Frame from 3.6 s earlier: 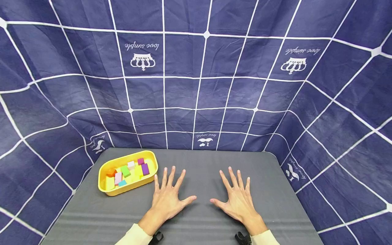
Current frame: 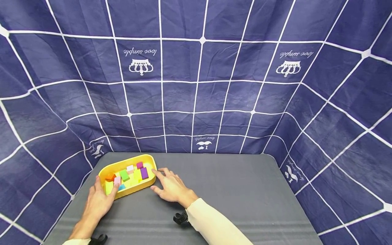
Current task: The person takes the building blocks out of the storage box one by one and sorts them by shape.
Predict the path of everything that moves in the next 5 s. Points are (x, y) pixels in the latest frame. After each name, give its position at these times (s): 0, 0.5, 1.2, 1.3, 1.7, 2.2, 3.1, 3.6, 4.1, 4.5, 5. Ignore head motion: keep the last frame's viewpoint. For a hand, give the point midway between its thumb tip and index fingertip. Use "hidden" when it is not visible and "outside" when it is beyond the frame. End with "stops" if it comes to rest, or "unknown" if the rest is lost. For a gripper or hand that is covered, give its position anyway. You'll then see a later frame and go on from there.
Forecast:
yellow plastic storage box: (127, 176) (128, 176) (132, 178) (133, 178) (141, 178) (152, 180) (171, 183) (183, 185) (194, 186) stops
light pink cube block: (130, 169) (130, 169) (134, 169) (136, 170) (144, 170) (155, 172) (172, 175) (184, 177) (194, 179) stops
magenta cube block: (140, 165) (140, 165) (144, 166) (146, 166) (154, 168) (164, 170) (182, 173) (193, 176) (204, 178) stops
yellow cube block: (134, 183) (134, 183) (139, 184) (140, 185) (147, 186) (157, 189) (174, 193) (187, 196) (197, 198) stops
left hand: (99, 181) (100, 183) (104, 183) (106, 183) (115, 183) (127, 183) (148, 186) (162, 187) (174, 188) (177, 187) (178, 186)
right hand: (147, 181) (147, 183) (152, 185) (154, 186) (162, 188) (172, 191) (190, 197) (204, 198) (217, 200) (219, 197) (207, 187)

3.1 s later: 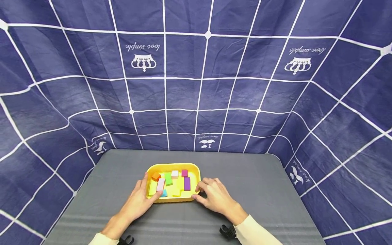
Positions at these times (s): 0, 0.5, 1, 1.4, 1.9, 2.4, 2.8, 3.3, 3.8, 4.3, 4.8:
yellow plastic storage box: (173, 182) (186, 185) (197, 187) (199, 187) stops
light pink cube block: (175, 174) (186, 176) (197, 178) (199, 179) (199, 179) (199, 179) (199, 181) (200, 182) (201, 179) (207, 174) (216, 167)
magenta cube block: (184, 173) (196, 176) (207, 178) stops
yellow cube block: (176, 193) (189, 196) (200, 198) stops
left hand: (150, 185) (164, 186) (176, 188) (179, 187) stops
right hand: (192, 198) (207, 199) (220, 201) (222, 198) (210, 187) (198, 185) (196, 186) (196, 185) (196, 182) (203, 177) (214, 170)

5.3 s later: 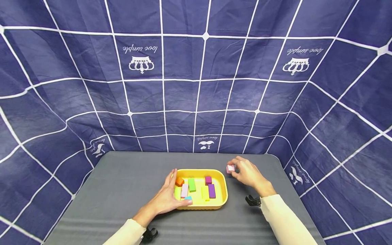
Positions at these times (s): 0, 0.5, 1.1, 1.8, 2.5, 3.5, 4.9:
light pink cube block: (230, 169) (234, 177) stops
right hand: (229, 171) (233, 179) (231, 180) (227, 174) (212, 174) (199, 185) (202, 180)

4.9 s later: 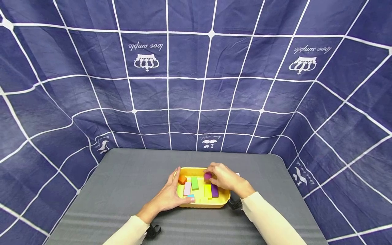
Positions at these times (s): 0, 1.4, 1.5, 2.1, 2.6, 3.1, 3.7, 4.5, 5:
magenta cube block: (208, 177) (227, 169) (230, 169) (241, 172) (245, 176) stops
left hand: (183, 185) (183, 185) (184, 185) (184, 185) (184, 185) (184, 185) (184, 184) (180, 176) (179, 176)
right hand: (205, 179) (227, 171) (229, 171) (241, 174) (245, 178) (243, 180) (242, 177) (226, 177) (214, 182)

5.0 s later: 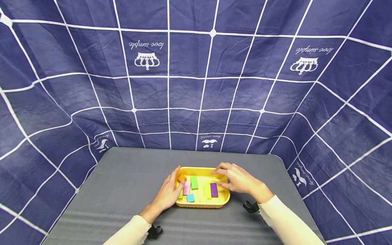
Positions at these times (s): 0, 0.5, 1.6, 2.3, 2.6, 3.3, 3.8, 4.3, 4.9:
yellow cube block: (203, 198) (203, 198) (201, 199) (200, 196) (199, 193) (202, 189) (209, 186) (218, 181) (233, 173)
right hand: (214, 182) (205, 191) (198, 203) (198, 199) (197, 196) (200, 192) (207, 190) (214, 185) (230, 177)

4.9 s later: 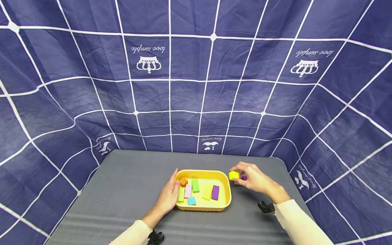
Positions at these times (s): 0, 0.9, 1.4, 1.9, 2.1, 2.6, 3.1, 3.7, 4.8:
yellow cube block: (234, 176) (247, 174) (252, 174) (254, 177) (255, 179) stops
right hand: (232, 179) (246, 176) (251, 177) (254, 179) (254, 181) (253, 182) (252, 181) (246, 178) (211, 181)

